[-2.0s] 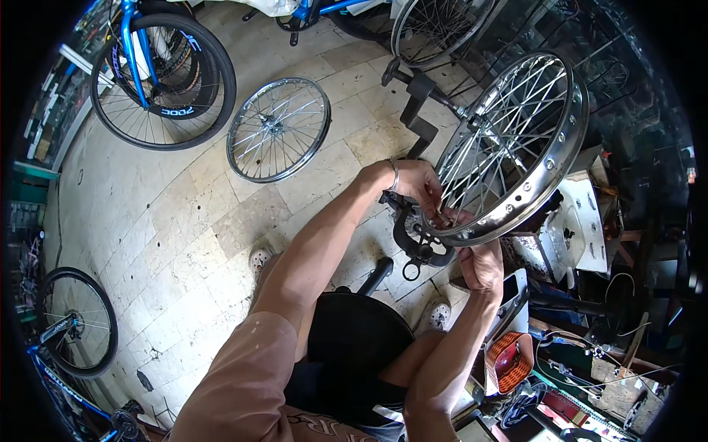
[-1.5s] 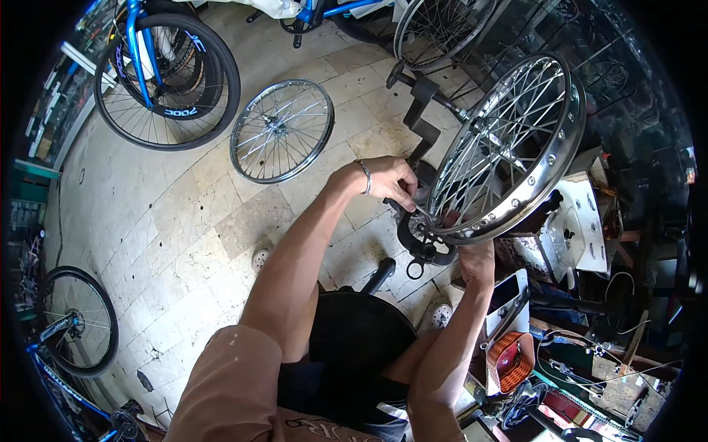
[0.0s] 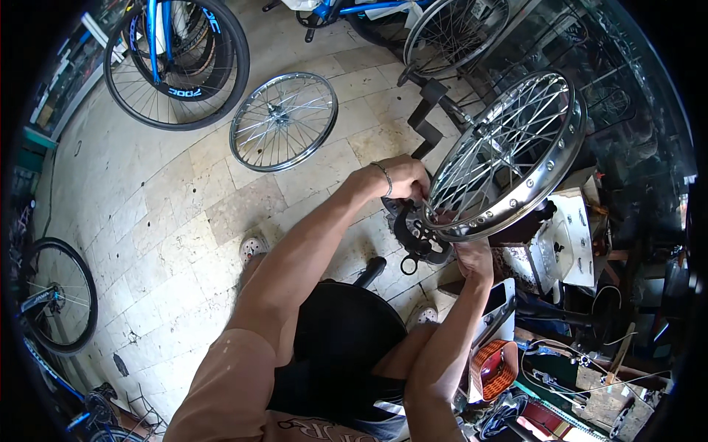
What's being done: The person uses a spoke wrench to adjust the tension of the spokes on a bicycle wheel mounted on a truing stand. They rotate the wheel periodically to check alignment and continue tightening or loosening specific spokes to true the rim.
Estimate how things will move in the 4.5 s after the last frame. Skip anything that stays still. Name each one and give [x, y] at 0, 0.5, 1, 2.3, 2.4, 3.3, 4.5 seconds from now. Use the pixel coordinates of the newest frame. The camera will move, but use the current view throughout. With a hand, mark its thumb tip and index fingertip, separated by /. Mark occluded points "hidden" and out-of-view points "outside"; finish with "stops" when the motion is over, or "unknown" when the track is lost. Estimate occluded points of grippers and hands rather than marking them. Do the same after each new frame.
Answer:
left hand: [415, 197]/[425, 196] [418, 205]/[424, 203] [422, 205]/[433, 205] [421, 205]/[435, 206] [420, 206]/[430, 208] [415, 203]/[415, 195] [423, 211]/[430, 207]

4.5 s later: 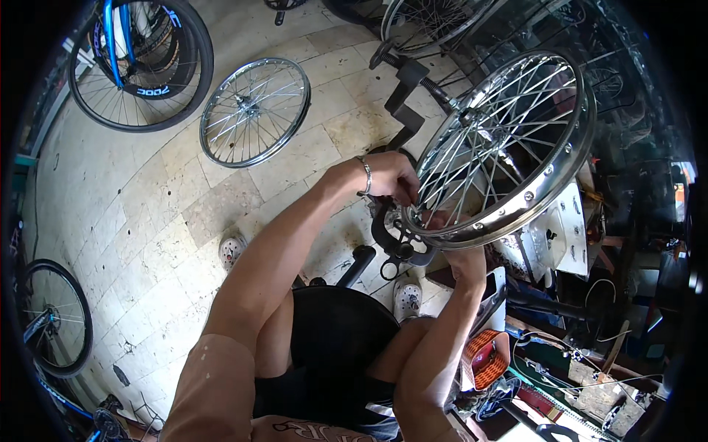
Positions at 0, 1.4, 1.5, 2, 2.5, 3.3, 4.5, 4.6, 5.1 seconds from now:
chrome spoked wheel with wide rim: [501, 149] [483, 140] [485, 141] [489, 140] [473, 133] [477, 136] [484, 141] [484, 140] [495, 145]
small metal spoke wrench: [414, 209] [405, 205] [406, 205] [402, 208] [397, 196] hidden [401, 210] [394, 213] [401, 200]
left hand: [405, 206]/[413, 201] [406, 208]/[410, 203] [407, 206]/[409, 201] [402, 208]/[395, 196] [392, 191]/[389, 186] [394, 227]/[388, 226] [383, 200]/[394, 198] [382, 203]/[388, 203] [383, 192]/[389, 189]
right hand: [430, 228]/[430, 218] [419, 216]/[420, 218] [418, 217]/[421, 218] [426, 220]/[426, 220] [419, 218]/[419, 217] [422, 220]/[419, 214] [422, 223]/[422, 213] [424, 219]/[420, 213] [423, 228]/[425, 216]

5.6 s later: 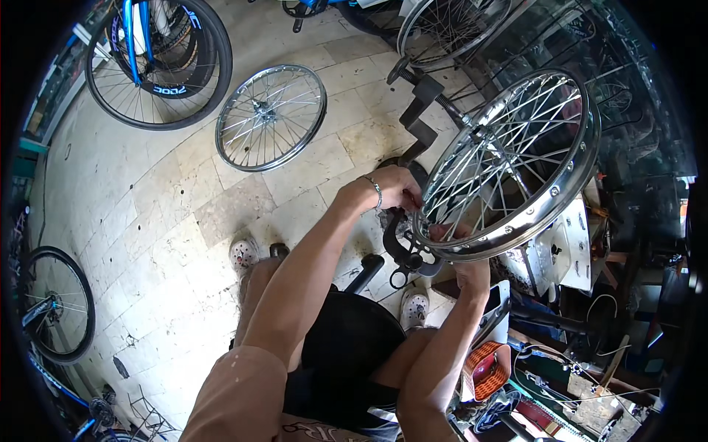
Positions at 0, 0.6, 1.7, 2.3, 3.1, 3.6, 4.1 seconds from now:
chrome spoked wheel with wide rim: [507, 164] [509, 161] [509, 168] [509, 167] [497, 161] [493, 158] [471, 141]
small metal spoke wrench: [421, 215] hidden [427, 204] [424, 219] [418, 213] [406, 217] hidden
left hand: [411, 209]/[419, 206] [402, 219]/[406, 220] [411, 202]/[413, 197] [415, 210]/[421, 205] [416, 210]/[419, 211] [392, 210]/[397, 206] [402, 207]/[409, 205]
right hand: [438, 236]/[438, 230] [434, 237]/[436, 225] [459, 239]/[457, 231] [447, 240]/[447, 231] [434, 234]/[432, 231] [431, 230]/[430, 230] [429, 236]/[428, 228]

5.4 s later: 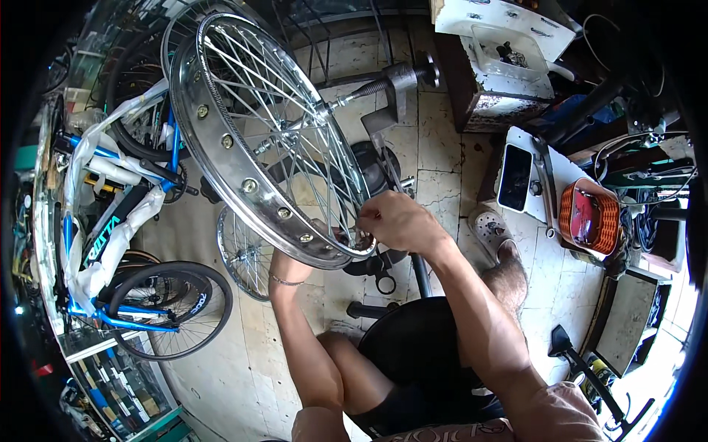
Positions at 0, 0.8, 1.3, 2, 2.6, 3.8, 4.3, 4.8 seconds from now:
chrome spoked wheel with wide rim: [273, 141] [278, 141] [332, 108] [336, 104] [329, 111] [322, 125] [340, 97] [329, 118]
small metal spoke wrench: [361, 227] [366, 225] [362, 220] [358, 225] [354, 230] [364, 216] stops
left hand: [330, 241]/[330, 235] [347, 239]/[337, 235] [356, 223]/[362, 212] [361, 228]/[357, 228] [353, 237]/[349, 230] [355, 219]/[358, 211] [369, 222]/[371, 223] [356, 218]/[362, 210]
right hand: [367, 224]/[365, 221] [373, 225]/[370, 221] [371, 221]/[373, 213] [381, 219]/[377, 207] [385, 227]/[378, 206] [379, 220]/[371, 202] [398, 206]/[386, 192] [385, 217]/[376, 194]

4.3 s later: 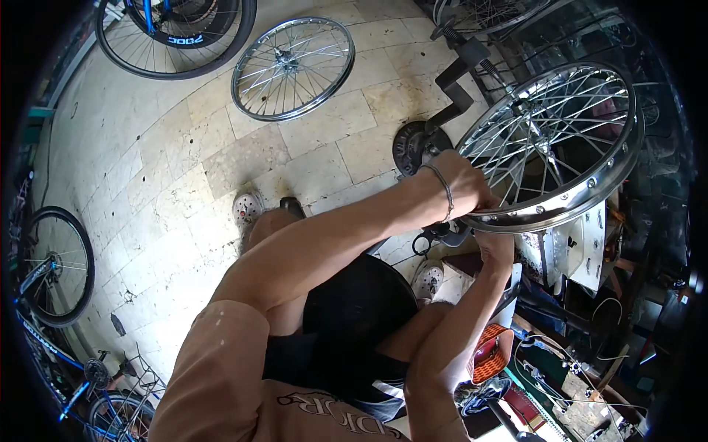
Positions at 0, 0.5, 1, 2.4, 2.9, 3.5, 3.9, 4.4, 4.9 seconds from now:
left hand: [461, 198]/[457, 200] [445, 180]/[458, 184] [457, 189]/[458, 187] [443, 177]/[454, 174] [434, 185]/[441, 185] [437, 200]/[434, 196] [432, 164]/[436, 167] [443, 184]/[442, 187] [432, 158]/[444, 162]
right hand: [463, 211]/[468, 195] [468, 210]/[471, 190] [470, 210]/[472, 196] [468, 198]/[472, 189] [458, 202]/[464, 191] [456, 210]/[459, 196] [465, 206]/[471, 193] [463, 210]/[467, 196] [465, 198]/[465, 192]

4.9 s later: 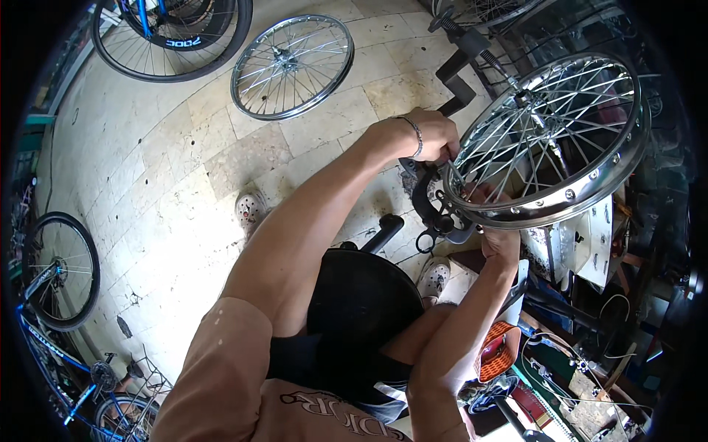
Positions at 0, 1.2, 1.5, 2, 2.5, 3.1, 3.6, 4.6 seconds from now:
chrome spoked wheel with wide rim: [545, 140] [549, 141] [547, 139] [550, 141] [548, 140] [531, 123] [543, 133] [548, 139]
small metal spoke wrench: [456, 172] [462, 183] [457, 181] hidden hidden [441, 185] [447, 175] hidden
left hand: [437, 155]/[450, 159] [440, 167]/[447, 168] [443, 162]/[457, 168] [456, 195]/[447, 195] [443, 170]/[456, 176] [436, 173]/[434, 173] [438, 174]/[441, 168] [446, 173]/[449, 172]

